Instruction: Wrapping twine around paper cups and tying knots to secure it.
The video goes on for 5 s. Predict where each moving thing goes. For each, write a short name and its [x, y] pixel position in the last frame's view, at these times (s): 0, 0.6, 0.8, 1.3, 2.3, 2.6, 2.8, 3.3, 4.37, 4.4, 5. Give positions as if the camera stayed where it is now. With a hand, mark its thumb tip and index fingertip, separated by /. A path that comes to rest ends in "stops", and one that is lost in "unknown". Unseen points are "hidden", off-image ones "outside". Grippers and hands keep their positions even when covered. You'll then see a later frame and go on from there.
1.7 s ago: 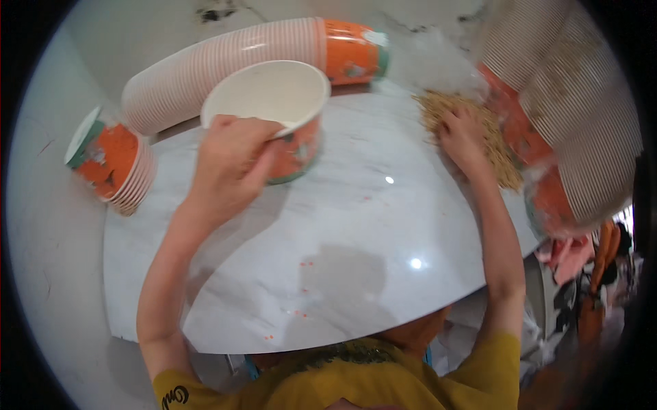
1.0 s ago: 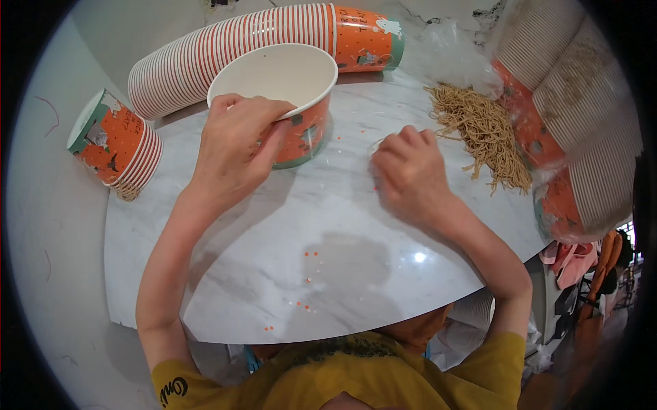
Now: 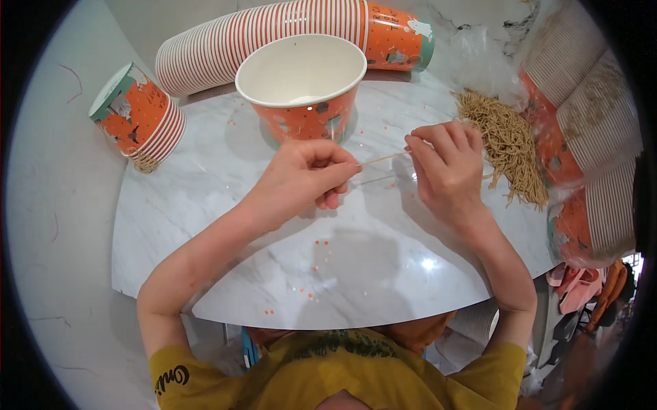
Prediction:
orange paper cup with green base: [302, 90] [302, 90] [302, 90] [302, 90] [305, 92] [308, 95] [304, 97] [300, 99] [282, 119] [280, 118] [288, 103]
strand of tan twine: [390, 157] [362, 169] [363, 188] [341, 186] [372, 167] [366, 171] [364, 172] [362, 172] [345, 178] [344, 178] [329, 170]
left hand: [356, 167]/[356, 175] [283, 180]/[284, 186] [283, 185]/[284, 189] [309, 126]/[307, 133] [286, 100]/[288, 91] [305, 112]/[312, 100] [315, 113]/[321, 101] [323, 116]/[328, 104] [303, 128]/[300, 135] [303, 123]/[300, 130] [298, 81]/[299, 83]
right hand: [419, 155]/[415, 142] [399, 174]/[396, 165] [395, 181]/[388, 168] [317, 146]/[311, 109] [344, 123]/[349, 125] [343, 121]/[349, 118] [341, 121]/[348, 117] [340, 119]/[348, 117] [326, 137]/[326, 149] [328, 135]/[326, 147] [315, 142]/[308, 149]

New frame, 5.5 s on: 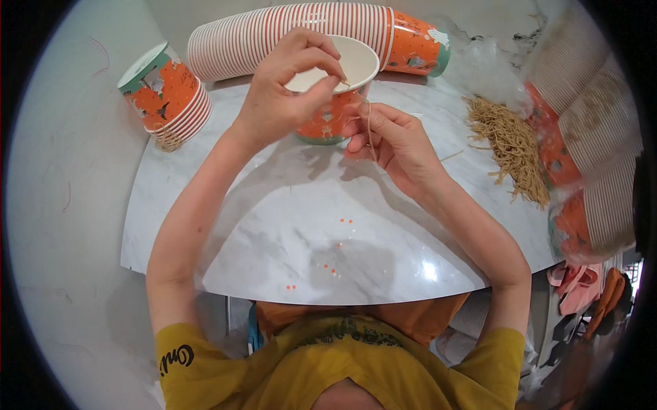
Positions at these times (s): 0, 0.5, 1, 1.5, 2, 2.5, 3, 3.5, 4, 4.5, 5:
orange paper cup with green base: [326, 88] [323, 85] [321, 84] [338, 77] [322, 71] [336, 74] [360, 80] [360, 78] [359, 75] stops
strand of tan twine: [371, 139] [362, 140] [353, 138] [359, 123] [345, 120] [343, 120] [342, 120] [340, 118] [337, 110] stops
left hand: [329, 82]/[336, 76] [332, 129]/[339, 119] [323, 125]/[335, 110] [310, 84]/[306, 77] [321, 93]/[313, 78] [313, 78]/[306, 76] [319, 69]/[317, 67] [343, 108]/[341, 109] [328, 97]/[332, 100] [335, 98]/[339, 102] [336, 99]/[339, 95]
right hand: [366, 109]/[345, 113] [356, 112]/[340, 115] [347, 106]/[335, 112] [350, 92]/[340, 103] [343, 104]/[336, 116] [338, 107]/[332, 120] [340, 110]/[333, 120] [339, 117]/[337, 131] [345, 118]/[341, 118] [350, 112]/[347, 103] [349, 111]/[348, 112]

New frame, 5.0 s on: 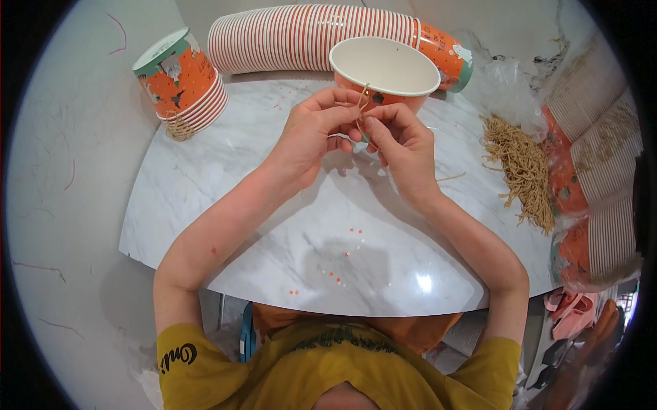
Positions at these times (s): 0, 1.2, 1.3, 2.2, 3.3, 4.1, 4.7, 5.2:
strand of tan twine: [360, 118] [346, 105] [341, 102] [342, 88] [351, 86] [352, 93] [364, 106] [369, 110]
left hand: [358, 107]/[360, 103] [341, 108]/[342, 111] [337, 106]/[338, 110] [337, 89]/[333, 89] [342, 94]/[346, 68] [343, 96]/[347, 91] [356, 109]/[353, 112] [359, 109]/[362, 114]
right hand: [370, 121]/[367, 121] [358, 119]/[359, 113] [354, 111]/[356, 106] [351, 94]/[351, 90] [362, 89]/[371, 64] [363, 91]/[370, 55] [379, 119]/[382, 106] [379, 121]/[382, 115]

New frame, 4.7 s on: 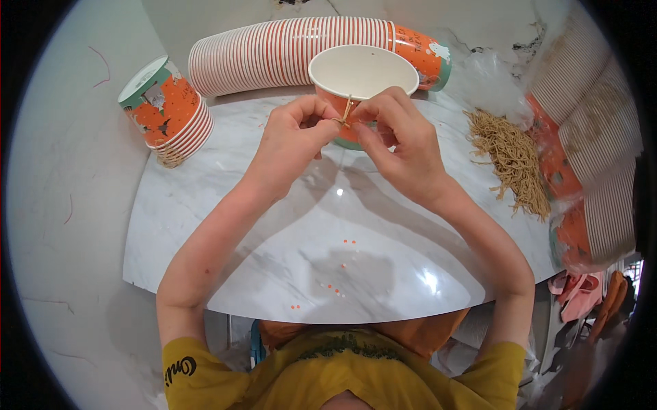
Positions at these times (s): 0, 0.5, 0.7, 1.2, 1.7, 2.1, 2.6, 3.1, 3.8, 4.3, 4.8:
strand of tan twine: [345, 119] [350, 122] [352, 122] [358, 132] [363, 139] [365, 140] [364, 137] [362, 136] stops
left hand: [338, 123]/[335, 126] [341, 122]/[344, 126] [343, 125]/[347, 127] [349, 138]/[352, 134] [353, 136]/[355, 138] [356, 139]/[360, 141] [363, 127]/[357, 143] [362, 125]/[357, 129] [353, 123]/[351, 128] [354, 121]/[354, 126] [347, 116]/[347, 118]
right hand: [360, 130]/[362, 117] [361, 132]/[364, 126] [359, 133]/[363, 127] [363, 136]/[360, 138] [371, 140]/[369, 141] [371, 143]/[369, 147] [368, 150]/[369, 155] [363, 150]/[365, 154] [361, 144]/[359, 149] [359, 146]/[363, 152] [357, 149]/[361, 155]

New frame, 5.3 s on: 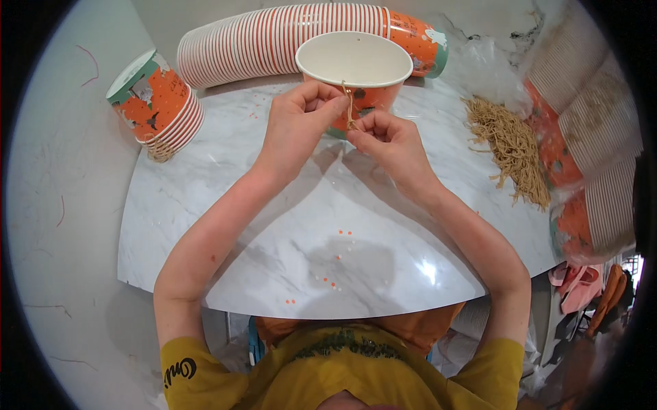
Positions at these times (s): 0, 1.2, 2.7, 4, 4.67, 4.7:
strand of tan twine: [351, 122] [346, 118] [338, 122] [341, 123] [349, 122] [349, 122]
left hand: [344, 98]/[341, 107] [327, 92]/[329, 104] [313, 90]/[317, 99] [325, 88]/[323, 101] stops
right hand: [351, 132]/[353, 137] [345, 127]/[348, 133] [341, 132]/[348, 140] [349, 125]/[342, 136] stops

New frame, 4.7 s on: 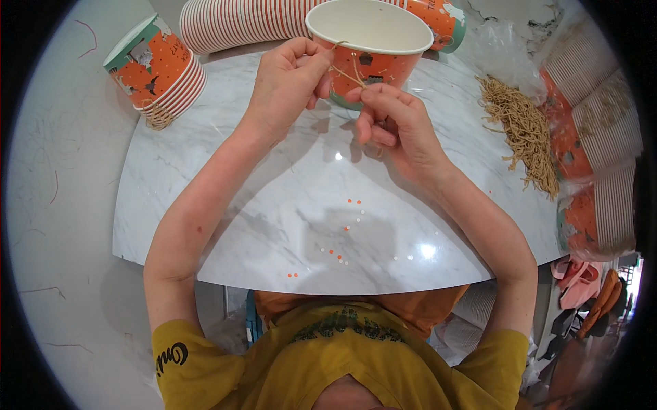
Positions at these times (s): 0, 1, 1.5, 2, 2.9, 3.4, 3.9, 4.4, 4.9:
orange paper cup with green base: [369, 53] [367, 51] [368, 50] [366, 51] [367, 57] [361, 59] stops
strand of tan twine: [363, 86] [359, 90] [361, 89] [352, 99] [347, 123] [351, 119] [355, 117] [338, 139] [335, 141]
left hand: [337, 48]/[330, 64] [334, 49]/[329, 63] [333, 50]/[330, 63] [328, 52]/[322, 59] [322, 102]/[331, 99] [346, 128]/[339, 128] [352, 127]/[347, 127] [368, 94]/[362, 98] [363, 90]/[353, 98]
right hand: [368, 94]/[352, 100] [362, 101]/[360, 102] [365, 95]/[366, 102] [352, 104]/[356, 108] [342, 137]/[330, 149] [345, 140]/[338, 159] [342, 147]/[333, 160] [346, 176]/[339, 162] [348, 176]/[346, 164]

